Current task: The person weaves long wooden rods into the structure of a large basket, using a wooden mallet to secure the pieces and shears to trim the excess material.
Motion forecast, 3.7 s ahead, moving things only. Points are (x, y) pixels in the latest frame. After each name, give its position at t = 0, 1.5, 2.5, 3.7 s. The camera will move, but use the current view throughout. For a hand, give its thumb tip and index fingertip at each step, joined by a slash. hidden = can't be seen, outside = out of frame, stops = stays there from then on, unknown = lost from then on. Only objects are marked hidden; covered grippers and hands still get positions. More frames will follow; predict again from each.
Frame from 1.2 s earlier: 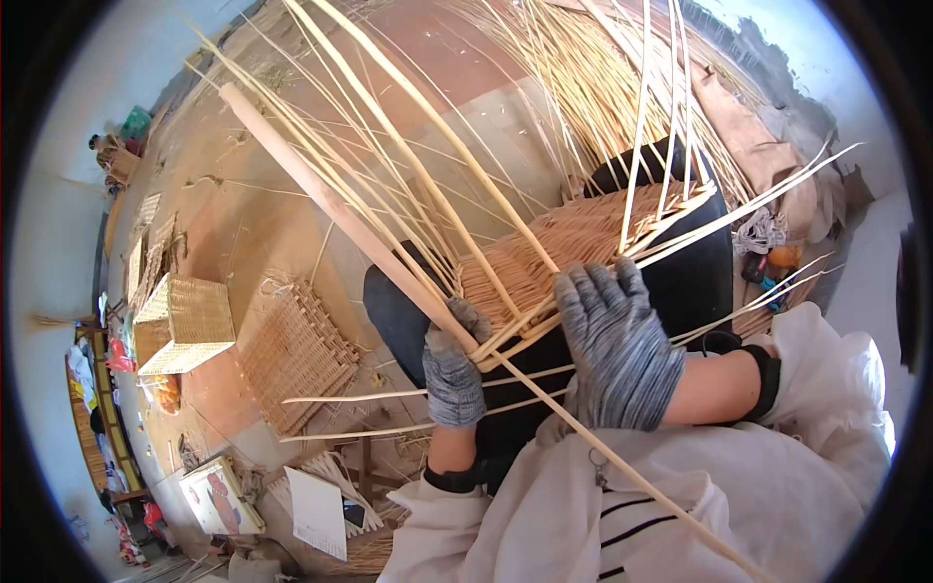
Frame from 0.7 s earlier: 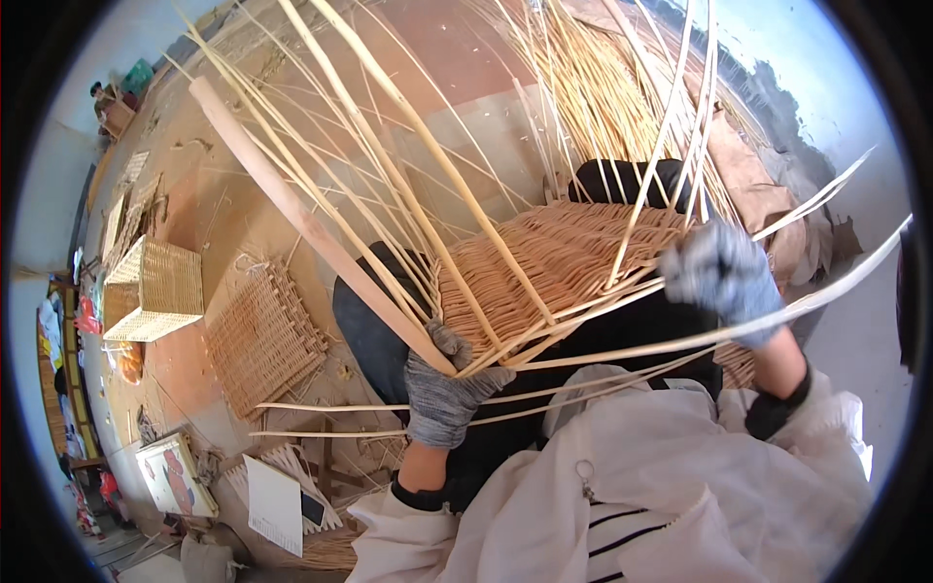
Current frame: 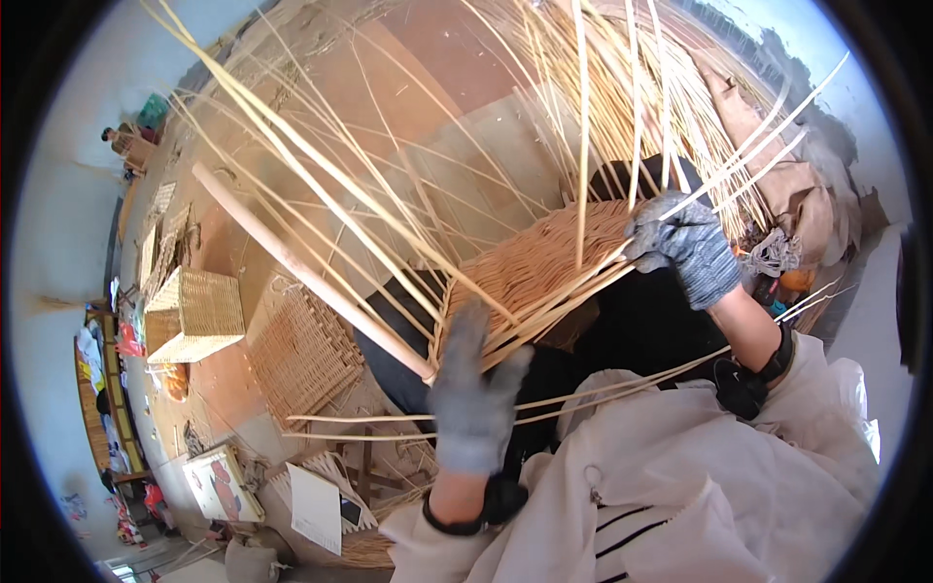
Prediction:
long pale weaving rod: (671, 238) (648, 229) (681, 242) (681, 242)
left hand: (507, 353)/(476, 325) (493, 242)/(488, 247) (532, 350)/(531, 349) (564, 380)/(552, 364)
right hand: (644, 234)/(643, 221) (557, 304)/(556, 289) (562, 323)/(557, 322) (565, 338)/(559, 309)

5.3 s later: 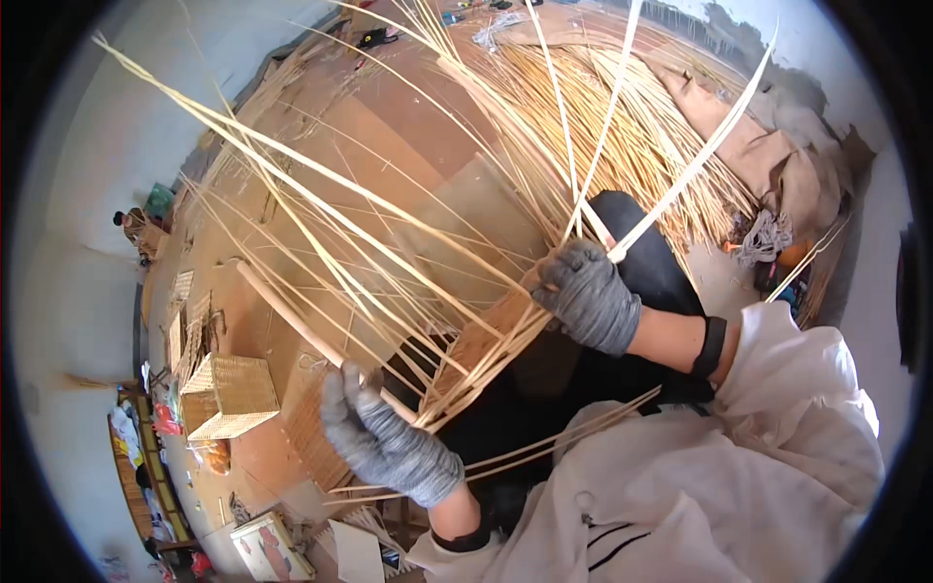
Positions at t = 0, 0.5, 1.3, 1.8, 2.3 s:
long pale weaving rod: (620, 251) (618, 244) (662, 215) (643, 237) (654, 241)
left hand: (470, 338)/(447, 326) (498, 279)/(482, 280) (532, 322)/(495, 276) (537, 313)/(485, 278) (428, 258)/(408, 246)
right hand: (551, 308)/(539, 290) (549, 319)/(546, 304) (485, 222)/(448, 194) (553, 295)/(552, 267) (575, 317)/(576, 294)

